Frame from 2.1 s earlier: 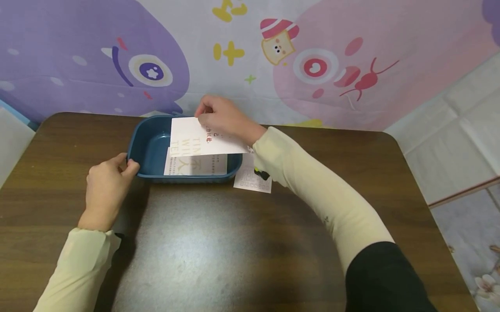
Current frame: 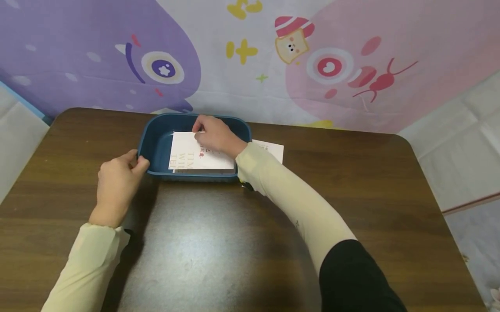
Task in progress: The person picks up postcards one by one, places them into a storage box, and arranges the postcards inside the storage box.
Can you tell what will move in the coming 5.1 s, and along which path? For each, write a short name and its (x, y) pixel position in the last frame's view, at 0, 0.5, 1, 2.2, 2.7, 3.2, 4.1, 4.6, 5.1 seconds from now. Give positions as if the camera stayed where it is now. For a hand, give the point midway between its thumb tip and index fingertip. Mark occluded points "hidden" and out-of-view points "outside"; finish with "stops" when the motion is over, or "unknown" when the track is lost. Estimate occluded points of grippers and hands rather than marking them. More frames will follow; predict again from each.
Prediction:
white postcard with two lines of red text: (263, 164) (263, 164) (263, 164) (263, 164) (263, 164) (263, 164) (263, 164) (274, 165) (278, 164)
right hand: (196, 134) (196, 140) (195, 143) (196, 146) (205, 136) (239, 132) (277, 158) (280, 161) (282, 155)

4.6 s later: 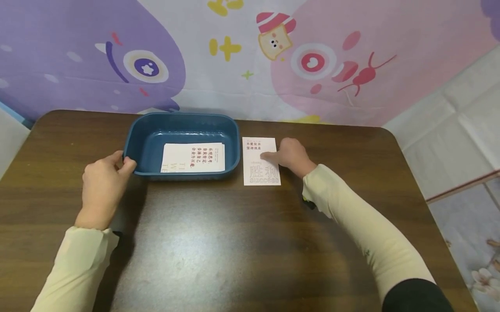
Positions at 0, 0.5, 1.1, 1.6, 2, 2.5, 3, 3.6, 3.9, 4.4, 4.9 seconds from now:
white postcard with two lines of red text: (261, 161) (266, 160) (276, 149) (284, 139) (271, 134) (259, 132) (245, 131) (233, 131) (227, 132) (218, 132) (213, 133)
right hand: (269, 158) (271, 151) (280, 135) (276, 124) (261, 119) (248, 117) (236, 116) (223, 117) (218, 116) (210, 118) (206, 118)

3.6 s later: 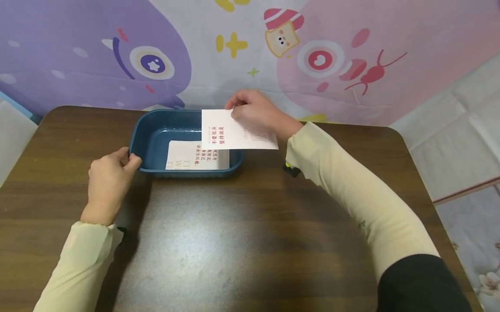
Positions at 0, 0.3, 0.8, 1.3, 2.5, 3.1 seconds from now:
white postcard with two lines of red text: (238, 129) (232, 130) (224, 130) (219, 131) (206, 133) (201, 137)
right hand: (229, 115) (223, 114) (216, 116) (211, 115) (200, 117) (194, 120)

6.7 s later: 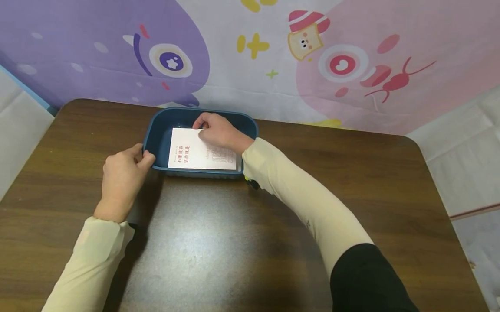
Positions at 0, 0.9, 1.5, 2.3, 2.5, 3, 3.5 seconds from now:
right hand: (199, 133) (202, 139) (202, 142) (203, 143) (203, 143) (204, 144) (210, 133)

